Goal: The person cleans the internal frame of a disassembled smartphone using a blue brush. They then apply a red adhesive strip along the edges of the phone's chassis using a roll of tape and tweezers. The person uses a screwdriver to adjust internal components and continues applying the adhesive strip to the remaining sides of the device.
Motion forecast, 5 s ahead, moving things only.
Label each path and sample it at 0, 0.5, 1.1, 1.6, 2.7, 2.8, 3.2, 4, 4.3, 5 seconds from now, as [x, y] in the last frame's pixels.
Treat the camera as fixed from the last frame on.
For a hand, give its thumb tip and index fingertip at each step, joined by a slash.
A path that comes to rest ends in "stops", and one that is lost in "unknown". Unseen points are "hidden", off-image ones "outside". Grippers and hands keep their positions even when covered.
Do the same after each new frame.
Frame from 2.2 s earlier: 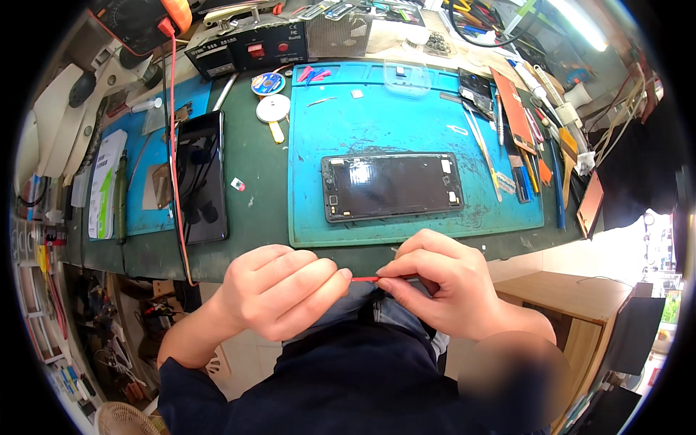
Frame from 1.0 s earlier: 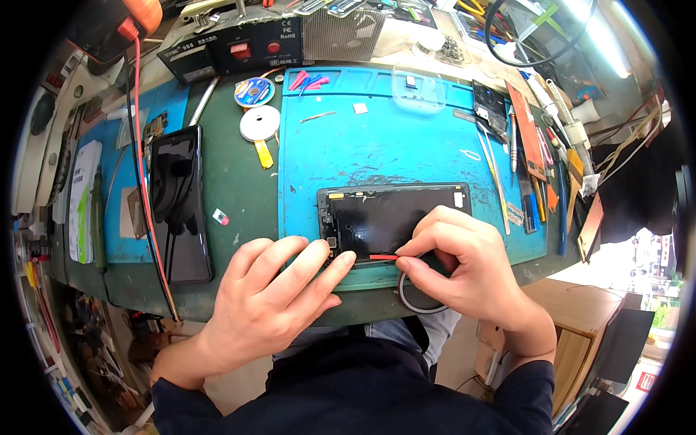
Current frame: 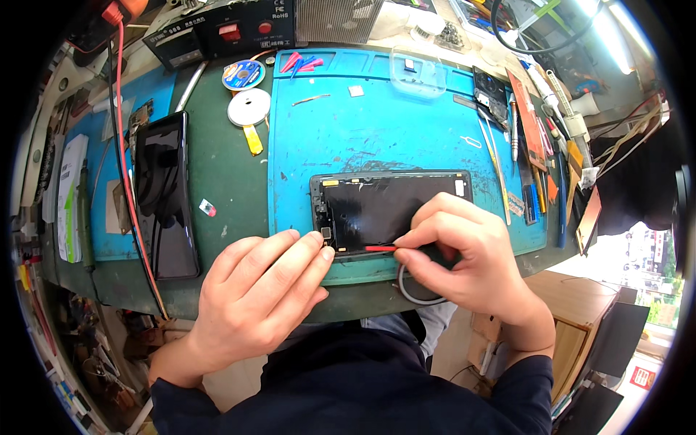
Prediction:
roll of red adhesive tape: [431, 273] [417, 275] [415, 275] [415, 274] [415, 277] [414, 277] [414, 278] [429, 277] [462, 270] [463, 274]
left hand: [315, 289]/[321, 251] [314, 285]/[312, 256] [336, 310]/[341, 252] [334, 307]/[337, 248] unknown
right hand: [405, 252]/[410, 246] [390, 255]/[397, 253] [389, 256]/[395, 252] [387, 256]/[396, 253] [389, 257]/[397, 253] [389, 256]/[396, 252] [387, 256]/[395, 254] [399, 273]/[405, 247] [442, 269]/[439, 245] [442, 275]/[437, 242]

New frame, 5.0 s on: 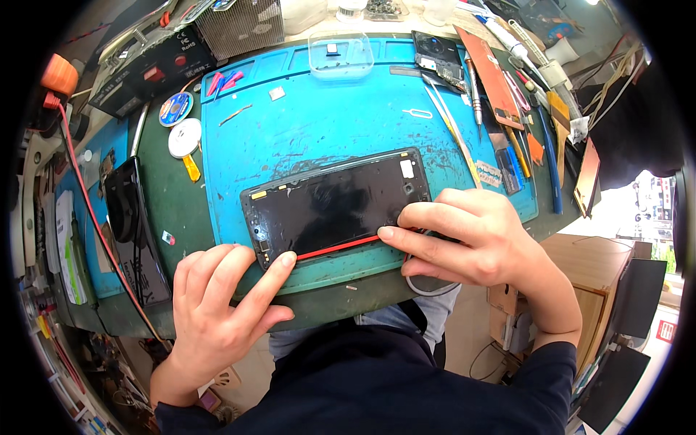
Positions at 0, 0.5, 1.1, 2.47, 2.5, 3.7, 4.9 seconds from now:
roll of red adhesive tape: [434, 263] [434, 263] [433, 264] [464, 255] [464, 255] hidden [348, 166]
pink utility knife: [518, 92] [518, 92] [518, 92] [518, 92] [518, 92] [518, 92] [520, 76]
left hand: [292, 313]/[283, 259] [292, 313]/[285, 259] [328, 316]/[318, 260] [377, 296]/[382, 232] [377, 296]/[384, 232] [349, 236]/[365, 216] [333, 205]/[310, 196]

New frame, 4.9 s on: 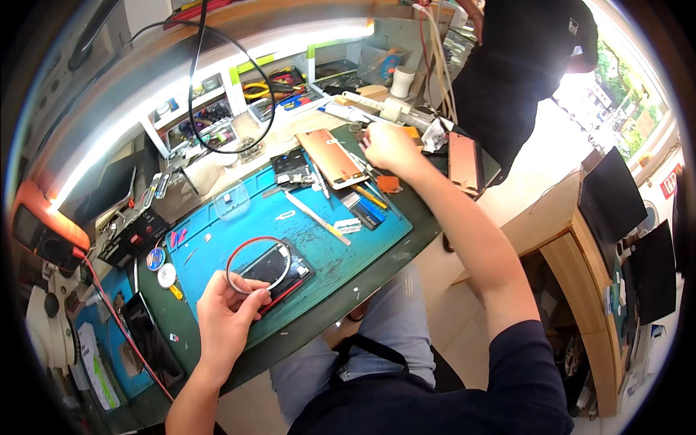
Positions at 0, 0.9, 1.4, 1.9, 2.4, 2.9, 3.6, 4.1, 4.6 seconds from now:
roll of red adhesive tape: [259, 264] [256, 266] [250, 268] [251, 267] [186, 237] [223, 243] [309, 334] [306, 339] [288, 337]
pink utility knife: [364, 135] [326, 298] [324, 297] [323, 296] [350, 249] stops
left hand: [260, 290]/[244, 289] [259, 293]/[244, 293] [256, 295]/[240, 296] [255, 296]/[240, 295] [199, 268]/[185, 272] [218, 280]/[211, 267] [287, 354]/[263, 331] [290, 356]/[279, 343] [262, 351]/[254, 341]
right hand: [366, 146]/[369, 144] [327, 308]/[332, 280] [326, 306]/[329, 281] [326, 306]/[328, 282] [351, 261]/[350, 233] [325, 296]/[321, 261] [332, 318]/[322, 308] [301, 341]/[292, 333] [282, 340]/[271, 332]

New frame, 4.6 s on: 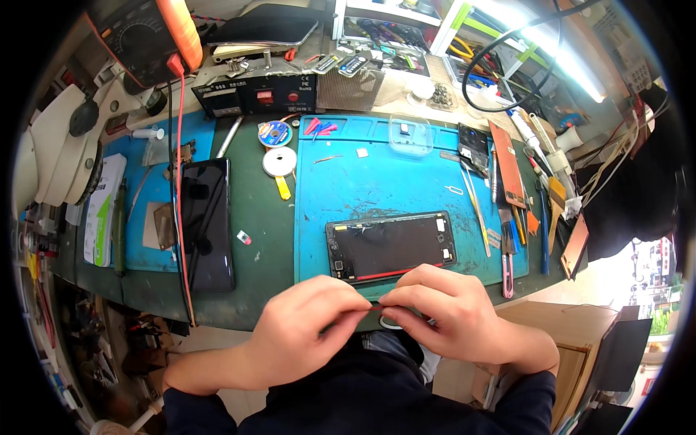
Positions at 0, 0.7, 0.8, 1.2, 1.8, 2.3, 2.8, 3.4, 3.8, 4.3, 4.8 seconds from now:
roll of red adhesive tape: [405, 316] [397, 246] [393, 248] [389, 249] [387, 250] [399, 248] [413, 254] [414, 256] [427, 247] [436, 247] [436, 248]
left hand: [357, 312]/[362, 301] [319, 280]/[325, 233] [321, 282]/[324, 233] [325, 286]/[325, 231] [337, 297]/[330, 235] [346, 304]/[332, 238] [342, 300]/[330, 238] [340, 298]/[328, 234] [356, 305]/[357, 234] [352, 300]/[366, 232] [350, 301]/[363, 233]
right hand: [390, 314]/[389, 302] [371, 231]/[371, 224] [366, 233]/[367, 228] [362, 235]/[368, 233] [361, 237]/[366, 233] [374, 244]/[370, 224] [393, 259]/[380, 227] [393, 263]/[382, 229] [407, 256]/[396, 223] [418, 261]/[403, 223] [417, 261]/[402, 223]

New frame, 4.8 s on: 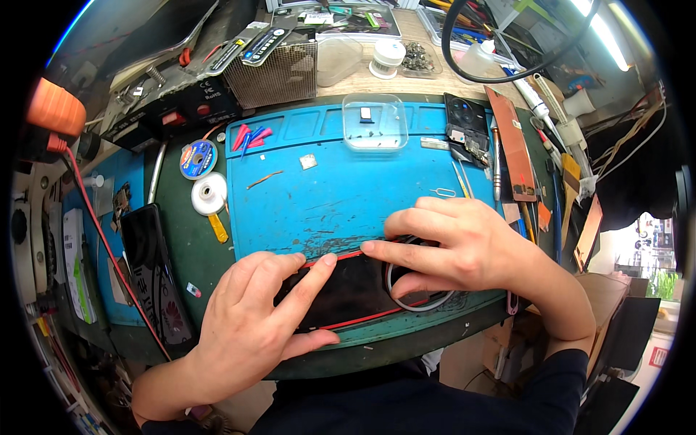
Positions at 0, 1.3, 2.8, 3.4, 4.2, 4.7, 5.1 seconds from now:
roll of red adhesive tape: [421, 274] [446, 265] [470, 246] [440, 220] [399, 187] stops
pink utility knife: [512, 302] [512, 302] [512, 302] [512, 302] [487, 300] [435, 268] [432, 263]
left hand: [324, 337]/[326, 265] [321, 340]/[360, 254] [353, 328]/[404, 239] [351, 249]/[357, 221] [372, 224]/[364, 215] stops
right hand: [398, 288]/[374, 248] [429, 288]/[409, 239] [466, 218]/[460, 200] [390, 280]/[381, 248] [473, 294]/[490, 264] [418, 268]/[436, 243] [419, 263]/[433, 240]

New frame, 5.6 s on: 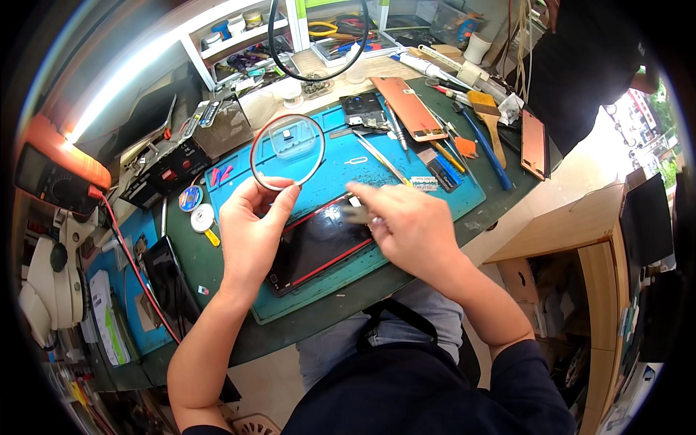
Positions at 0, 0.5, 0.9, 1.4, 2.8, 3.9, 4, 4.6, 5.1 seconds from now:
roll of red adhesive tape: [287, 152] [225, 119] [383, 334] [420, 335] [411, 290] [398, 305] [397, 303] [398, 315] [388, 315]
pink utility knife: [370, 217] [371, 215] [418, 208] [480, 199] stops
left hand: [294, 189]/[290, 187] [237, 165]/[237, 157] [343, 356]/[350, 345] [392, 346]/[401, 323] [365, 339]/[353, 284] [356, 316]/[357, 303] [352, 313]/[354, 300] [368, 325]/[364, 312] [338, 327]/[339, 314]
right hand: [365, 218]/[356, 187] [375, 211]/[360, 183] [486, 199]/[487, 181] [472, 240]/[469, 210] [447, 268]/[422, 258] [388, 296]/[382, 286] [388, 294]/[382, 284] [383, 308]/[377, 299] [376, 312]/[373, 302]

